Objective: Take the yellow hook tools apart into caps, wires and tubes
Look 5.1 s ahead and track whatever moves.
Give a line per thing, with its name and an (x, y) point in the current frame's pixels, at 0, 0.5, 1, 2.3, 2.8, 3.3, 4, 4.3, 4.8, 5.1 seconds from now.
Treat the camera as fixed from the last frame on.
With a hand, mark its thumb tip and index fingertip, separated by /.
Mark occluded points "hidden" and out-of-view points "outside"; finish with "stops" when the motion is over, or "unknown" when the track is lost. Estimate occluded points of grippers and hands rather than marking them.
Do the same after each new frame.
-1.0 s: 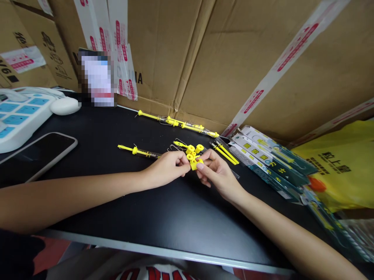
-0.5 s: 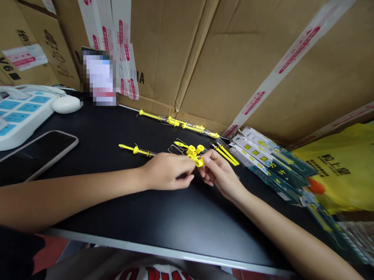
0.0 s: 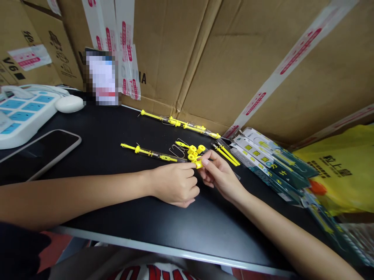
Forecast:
yellow round cap: (198, 164) (196, 165) (197, 164) (195, 166) (195, 167) (196, 164) (204, 151) (188, 149) (182, 150) (182, 150)
left hand: (195, 197)/(186, 190) (193, 201)/(188, 189) (194, 202)/(187, 191) (194, 202)/(185, 192) (193, 205)/(186, 193) (197, 197)/(186, 190) (184, 151)/(179, 149) (176, 147)/(172, 146) (174, 146)/(172, 145) (166, 161)/(165, 154)
right hand: (202, 159)/(204, 164) (200, 160)/(202, 164) (201, 159)/(203, 163) (197, 160)/(201, 164) (196, 162)/(200, 165) (197, 161)/(203, 162) (202, 154)/(202, 149) (187, 152)/(184, 145) (185, 153)/(180, 145) (199, 162)/(193, 158)

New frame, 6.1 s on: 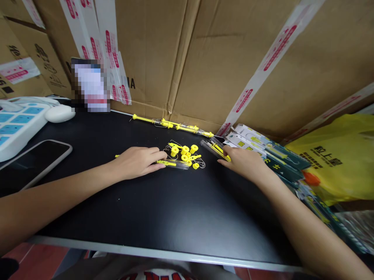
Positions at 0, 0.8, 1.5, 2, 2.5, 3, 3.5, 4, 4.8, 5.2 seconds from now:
yellow hook tool rod: (148, 160) (149, 165) (149, 157) (152, 157) (150, 158) (153, 161) (156, 169) (171, 159) (161, 168) (162, 170)
clear plastic tube: (173, 164) (182, 168) (202, 150) (209, 147) (213, 150) (211, 149) (213, 158) stops
clear plastic tube: (214, 150) (221, 158) stops
flat yellow slotted clip: (167, 163) (172, 166) (168, 152) (165, 159) (164, 159) (173, 164) (180, 180) (194, 158) (184, 172) (181, 175)
left hand: (162, 165)/(164, 160) (165, 170)/(165, 165) (162, 160)/(162, 155) (162, 159)/(162, 158) (161, 158)/(156, 159) (165, 164)/(164, 163) (172, 175)/(172, 174) (165, 164)/(167, 159) (173, 170)/(174, 174) (174, 174)/(173, 176)
right hand: (220, 159)/(226, 155) (189, 175)/(187, 171) (218, 149)/(215, 154) (218, 153)/(220, 152) (220, 160)/(225, 157) (218, 160)/(225, 158) (188, 177)/(188, 178) (190, 169)/(193, 175) (185, 177)/(181, 176) (182, 178)/(177, 179)

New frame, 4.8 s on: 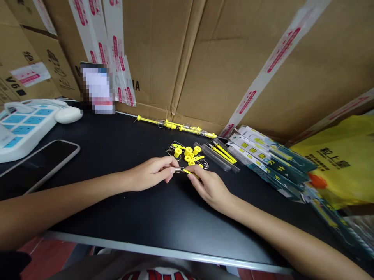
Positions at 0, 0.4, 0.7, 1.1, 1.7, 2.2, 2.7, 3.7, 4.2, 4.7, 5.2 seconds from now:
yellow hook tool rod: (167, 167) (166, 169) (166, 169) (170, 167) (171, 166) (172, 166) (172, 168) (171, 166) (170, 161) (172, 162) (174, 167)
left hand: (177, 170)/(177, 174) (178, 174)/(177, 176) (178, 174)/(177, 175) (181, 171)/(180, 171) (183, 169)/(181, 169) (184, 170)/(180, 170) (183, 170)/(184, 170) (182, 170)/(182, 169) (181, 163)/(180, 161) (173, 164)/(181, 161) (176, 168)/(183, 164)
right hand: (189, 177)/(184, 176) (186, 178)/(180, 179) (186, 178)/(182, 176) (192, 170)/(189, 173) (191, 172)/(189, 172) (193, 173)/(189, 173) (192, 172)/(191, 179) (192, 167)/(197, 181) (189, 168)/(190, 169) (184, 164)/(187, 164) (189, 157)/(192, 162)

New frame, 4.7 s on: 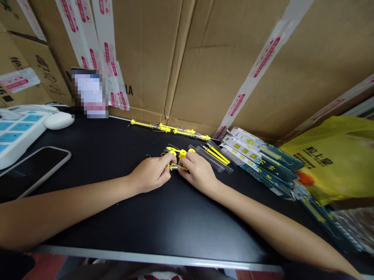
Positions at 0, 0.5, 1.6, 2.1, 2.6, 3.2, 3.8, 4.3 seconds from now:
yellow hook tool rod: (167, 166) (168, 170) (177, 160) (179, 164) (173, 159) (174, 164) (173, 165) (172, 178)
bent metal wire hook: (148, 156) (145, 157) hidden hidden hidden hidden hidden (184, 180)
left hand: (167, 168)/(175, 164) (170, 171)/(177, 167) (175, 174)/(183, 159) (169, 172)/(174, 172) (171, 167)/(173, 156) (175, 169)/(175, 160) (172, 168)/(177, 166) (175, 179)/(176, 179)
right hand: (179, 167)/(181, 167) (183, 160)/(186, 164) (180, 178)/(187, 179) (186, 169)/(190, 161) (192, 163)/(192, 169) (189, 168)/(192, 164) (184, 177)/(184, 166) (187, 168)/(189, 169)

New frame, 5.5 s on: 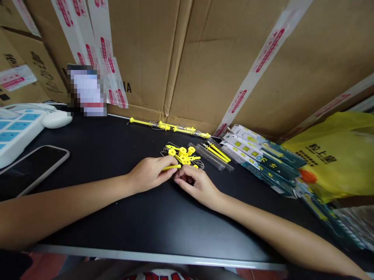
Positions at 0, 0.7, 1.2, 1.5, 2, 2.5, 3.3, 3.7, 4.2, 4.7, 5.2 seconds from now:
yellow hook tool rod: (169, 167) (172, 175) (171, 174) (172, 172) (171, 172) (172, 172) (173, 172) (173, 171) (174, 170) (174, 172) (174, 176)
bent metal wire hook: hidden (181, 179) (182, 174) (180, 169) (180, 169) (182, 170) (185, 171) (184, 170) (183, 168) (184, 170) (184, 174)
left hand: (174, 169)/(175, 167) (177, 178)/(175, 178) (175, 175)/(188, 164) (174, 174)/(184, 162) (174, 173)/(181, 160) (174, 172)/(183, 161) (172, 170)/(189, 157) (171, 170)/(185, 157) (176, 172)/(181, 159) (177, 173)/(178, 165) (176, 176)/(186, 164)
right hand: (177, 180)/(179, 180) (185, 168)/(186, 180) (177, 180)/(184, 180) (176, 178)/(182, 188) (176, 179)/(184, 186) (177, 177)/(185, 187) (180, 176)/(185, 189) (180, 177)/(188, 188) (181, 177)/(190, 187) (180, 179)/(189, 187) (180, 178)/(187, 188)

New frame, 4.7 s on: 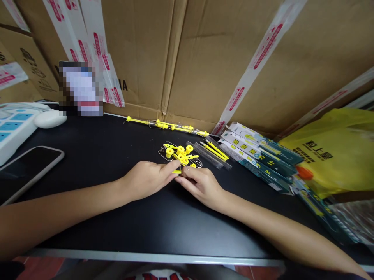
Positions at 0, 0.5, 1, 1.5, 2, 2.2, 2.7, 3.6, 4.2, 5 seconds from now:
yellow hook tool rod: (171, 172) (171, 176) (172, 173) (171, 172) (171, 171) (171, 171) (156, 150) (161, 163) (163, 166) (173, 147)
bent metal wire hook: (182, 170) (182, 174) (184, 172) (182, 172) (181, 170) (181, 170) (184, 168) (193, 158) hidden hidden
left hand: (175, 173)/(176, 165) (174, 176)/(183, 164) (169, 173)/(185, 159) (167, 173)/(180, 160) (168, 173)/(164, 176) (167, 171)/(163, 174) (161, 150)/(154, 152) (166, 165)/(163, 163) (168, 168)/(165, 168) (162, 145)/(163, 137)
right hand: (178, 179)/(187, 187) (178, 178)/(184, 188) (178, 176)/(188, 189) (180, 178)/(190, 187) (178, 176)/(188, 188) (180, 178)/(191, 188) (182, 171)/(192, 179) (193, 157)/(198, 161) (187, 159)/(190, 163) (191, 153)/(189, 163)

